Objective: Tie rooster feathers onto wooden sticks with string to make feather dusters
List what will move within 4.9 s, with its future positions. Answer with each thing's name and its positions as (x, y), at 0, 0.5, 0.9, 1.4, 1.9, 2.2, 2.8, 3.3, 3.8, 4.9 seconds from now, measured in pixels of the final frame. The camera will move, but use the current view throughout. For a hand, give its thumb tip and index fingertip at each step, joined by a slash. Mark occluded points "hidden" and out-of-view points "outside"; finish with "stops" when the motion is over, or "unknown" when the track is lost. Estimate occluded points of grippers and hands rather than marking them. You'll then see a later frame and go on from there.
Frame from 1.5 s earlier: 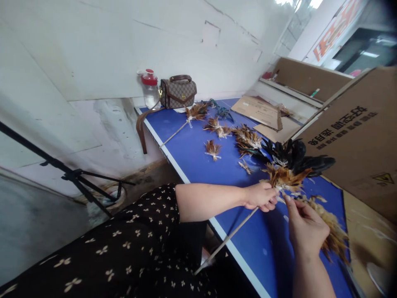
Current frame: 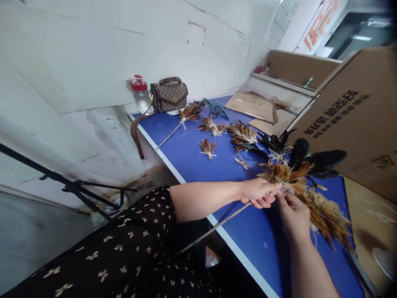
wooden stick with brown and black feathers: (280, 187) (276, 179) (276, 180) (275, 179) (273, 180) (272, 178) (270, 180) (271, 179) (271, 180) (271, 182)
white string: (280, 192) (277, 187) (277, 188) (275, 183) (272, 185) (272, 183) (270, 186) (271, 184) (271, 187) (270, 188)
left hand: (290, 183)/(271, 194) (281, 177)/(269, 188) (280, 178)/(268, 188) (282, 176)/(267, 187) (282, 177)/(268, 188) (278, 176)/(267, 188) (273, 177)/(269, 190) (274, 176)/(268, 184) (276, 177)/(266, 186) (277, 180)/(268, 188)
right hand: (275, 190)/(273, 193) (274, 189)/(271, 194) (278, 189)/(276, 190) (275, 194)/(274, 182) (272, 194)/(271, 183) (274, 195)/(271, 184) (274, 195)/(271, 184) (275, 195)/(272, 185) (270, 195)/(266, 194) (268, 190)/(269, 186)

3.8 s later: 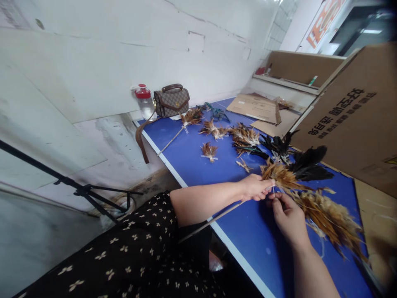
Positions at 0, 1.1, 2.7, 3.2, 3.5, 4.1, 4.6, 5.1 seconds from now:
wooden stick with brown and black feathers: (273, 183) (273, 186) (276, 188) (282, 191) (282, 192) (281, 193) (278, 191) (283, 187)
white string: (274, 190) (272, 191) (278, 192) (279, 194) (280, 195) (282, 197) (278, 195) (283, 193)
small tuft of brown feathers: hidden hidden (269, 176) (268, 175) (260, 169) (245, 159) stops
left hand: (278, 180)/(269, 189) (280, 183)/(271, 191) (284, 185)/(272, 195) (280, 182)/(277, 199) (267, 173)/(257, 161) (285, 195)/(277, 200) (276, 196)/(271, 200) (287, 195)/(281, 196)
right hand: (273, 199)/(269, 198) (270, 194)/(272, 189) (280, 192)/(280, 207) unknown

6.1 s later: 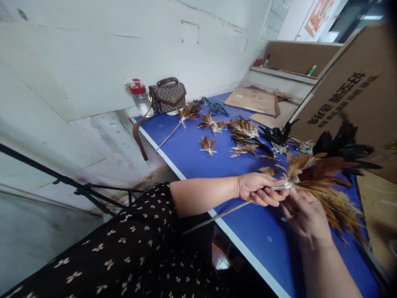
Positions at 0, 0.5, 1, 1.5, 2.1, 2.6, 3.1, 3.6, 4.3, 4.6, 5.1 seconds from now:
wooden stick with brown and black feathers: (287, 184) (290, 185) (284, 181) (285, 183) (288, 182) (285, 180) (277, 180) (277, 178) (273, 179) (279, 180) (278, 181)
white string: (287, 189) (290, 189) (285, 185) (286, 187) (288, 188) (285, 184) (277, 184) (276, 186) (272, 184) (279, 184) (280, 185)
left hand: (289, 185)/(281, 194) (296, 185)/(281, 191) (289, 181)/(280, 186) (289, 191)/(281, 187) (293, 185)/(286, 191) (294, 181)/(277, 185) (283, 166)/(275, 169) (286, 179)/(287, 168) (284, 174)/(281, 172) (283, 177)/(281, 178) (280, 179)/(275, 179)
right hand: (290, 188)/(288, 199) (290, 187)/(299, 206) (287, 184)/(291, 199) (286, 182)/(288, 190) (290, 183)/(290, 190) (285, 182)/(285, 187) (277, 182)/(278, 188) (272, 183)/(273, 190) (272, 181)/(269, 185) (277, 182)/(276, 187) (280, 183)/(280, 186)

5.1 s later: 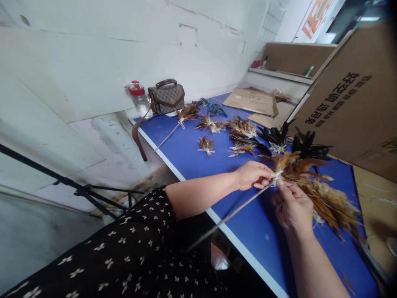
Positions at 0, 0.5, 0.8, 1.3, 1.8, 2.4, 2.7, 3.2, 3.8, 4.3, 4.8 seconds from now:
wooden stick with brown and black feathers: (275, 179) (273, 178) (275, 178) (278, 179) (281, 177) (279, 180) (278, 181) (285, 177) stops
white string: (277, 183) (275, 182) (277, 183) (279, 183) (283, 180) (282, 183) (279, 184) (285, 182) stops
left hand: (277, 178)/(272, 177) (271, 179)/(268, 177) (273, 181)/(273, 182) (283, 185)/(278, 184) (285, 179)/(276, 179) (283, 182)/(276, 181) (279, 189)/(275, 187) (291, 182)/(278, 184) (288, 178)/(280, 185) stops
right hand: (277, 180)/(278, 184) (274, 180)/(275, 184) (276, 180)/(278, 184) (279, 179)/(279, 183) (284, 179)/(289, 190) (281, 180)/(288, 189) (278, 179)/(284, 186) (285, 180)/(287, 186) (286, 179)/(283, 188) (286, 180)/(291, 195) (286, 179)/(287, 194)

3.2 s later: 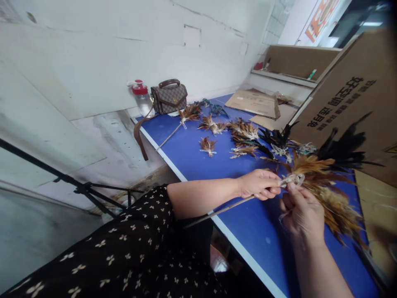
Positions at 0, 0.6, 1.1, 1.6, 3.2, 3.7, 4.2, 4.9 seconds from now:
wooden stick with brown and black feathers: (287, 180) (286, 180) (286, 184) (285, 181) (254, 134) (245, 133) (250, 141) (267, 171)
white string: (287, 185) (287, 183) (288, 186) (287, 185) (288, 163) (274, 164) (274, 173) (274, 187)
left hand: (294, 185)/(280, 187) (291, 181)/(282, 188) (292, 185)/(281, 191) (289, 184)/(282, 188) (257, 136)/(258, 143) (249, 131)/(249, 138) (253, 145)/(252, 145) (283, 185)/(269, 179)
right hand: (288, 183)/(289, 189) (289, 183)/(286, 191) (288, 183)/(293, 199) (288, 182)/(289, 197) (317, 194)/(322, 194) (300, 192)/(301, 196) unknown

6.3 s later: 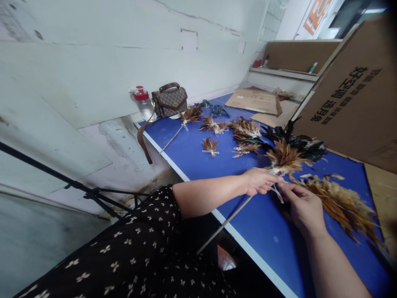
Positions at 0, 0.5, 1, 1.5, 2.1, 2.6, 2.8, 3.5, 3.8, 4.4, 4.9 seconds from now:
wooden stick with brown and black feathers: (273, 171) (272, 172) (272, 174) (271, 174) (266, 169) (261, 165) (261, 164) (263, 160) (269, 163) stops
white string: (279, 191) (276, 191) (276, 192) (274, 193) (271, 189) (267, 189) (259, 194) (284, 183) (277, 187) (279, 177) (275, 180)
left hand: (290, 182)/(275, 181) (285, 179)/(271, 180) (291, 183)/(270, 181) (290, 181)/(272, 182) (278, 175)/(270, 177) (274, 169)/(265, 172) (271, 167)/(263, 171) (264, 155)/(267, 164) (272, 162)/(273, 168) (271, 160)/(273, 167) (270, 166)/(272, 170)
right hand: (279, 184)/(279, 187) (276, 184)/(279, 180) (281, 185)/(280, 187) (278, 185)/(278, 190) (273, 184)/(274, 191) (269, 199)/(272, 208) (265, 205)/(267, 215) (327, 186)/(332, 193) (286, 182)/(291, 175) (288, 182)/(283, 186) (277, 189)/(276, 190)

